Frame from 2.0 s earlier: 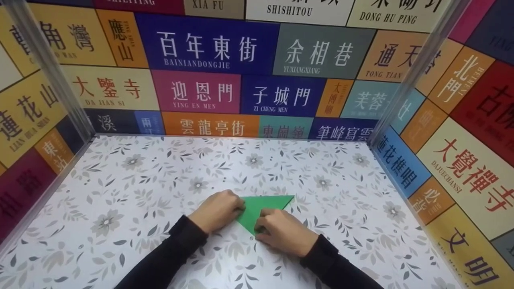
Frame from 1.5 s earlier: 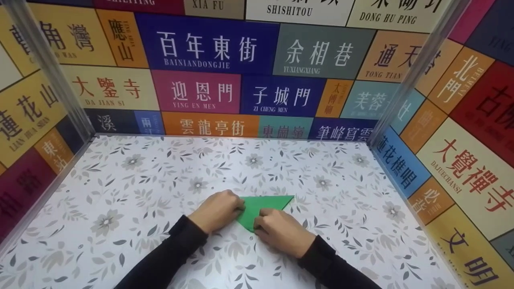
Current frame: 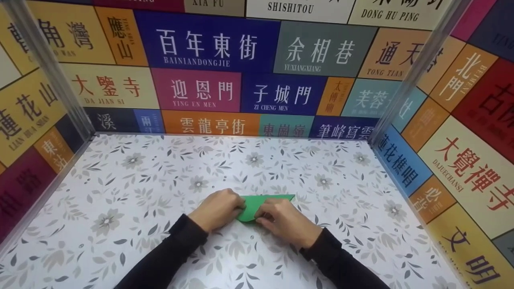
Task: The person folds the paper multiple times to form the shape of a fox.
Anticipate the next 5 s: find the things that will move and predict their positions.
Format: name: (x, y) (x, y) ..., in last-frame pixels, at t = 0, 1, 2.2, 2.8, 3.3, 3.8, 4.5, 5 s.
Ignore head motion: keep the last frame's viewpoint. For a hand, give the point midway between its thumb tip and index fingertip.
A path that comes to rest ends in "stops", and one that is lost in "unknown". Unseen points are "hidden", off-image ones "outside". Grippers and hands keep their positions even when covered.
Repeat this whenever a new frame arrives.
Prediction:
right hand: (261, 216) (262, 201) (259, 193) stops

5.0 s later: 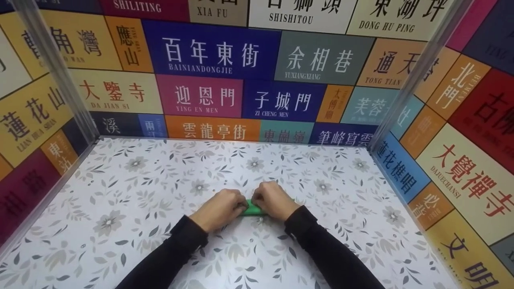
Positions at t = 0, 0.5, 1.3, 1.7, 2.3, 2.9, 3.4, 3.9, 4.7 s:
left hand: (251, 205) (254, 207) (253, 209) (253, 209) (248, 210) (243, 211) (235, 213) (236, 212) (249, 211)

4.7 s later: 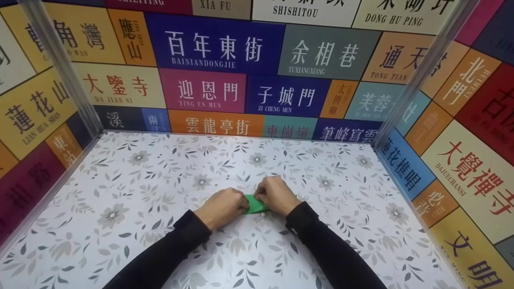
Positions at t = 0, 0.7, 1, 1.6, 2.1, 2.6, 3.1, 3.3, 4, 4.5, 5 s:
right hand: (261, 192) (261, 192) (261, 191) (260, 199) (259, 205) (259, 206) (261, 206) (264, 206) (271, 207) (279, 206) (285, 206)

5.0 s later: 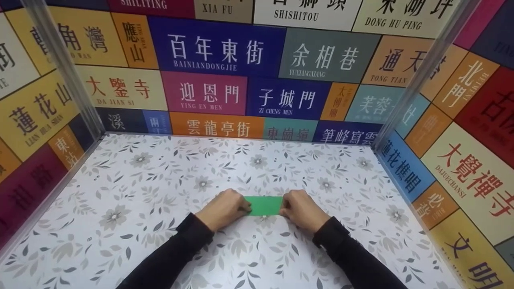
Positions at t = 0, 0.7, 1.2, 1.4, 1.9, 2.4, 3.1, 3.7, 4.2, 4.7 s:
right hand: (286, 208) (286, 207) (287, 197) (287, 195) (291, 195) stops

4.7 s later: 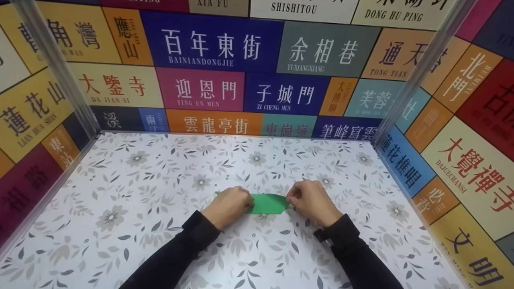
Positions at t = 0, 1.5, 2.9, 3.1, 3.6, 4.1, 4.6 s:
right hand: (293, 195) (276, 214) (268, 220) (267, 220) (264, 220) (275, 203) (274, 206)

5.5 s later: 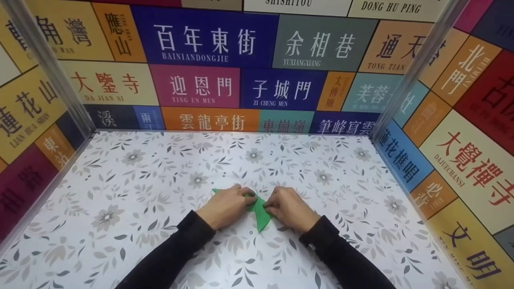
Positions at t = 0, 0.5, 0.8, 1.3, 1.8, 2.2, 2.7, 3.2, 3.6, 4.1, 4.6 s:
right hand: (270, 205) (270, 204) (270, 204) (271, 204) (270, 199) (267, 190) (264, 191) (264, 192) (268, 194) (271, 198) (276, 203)

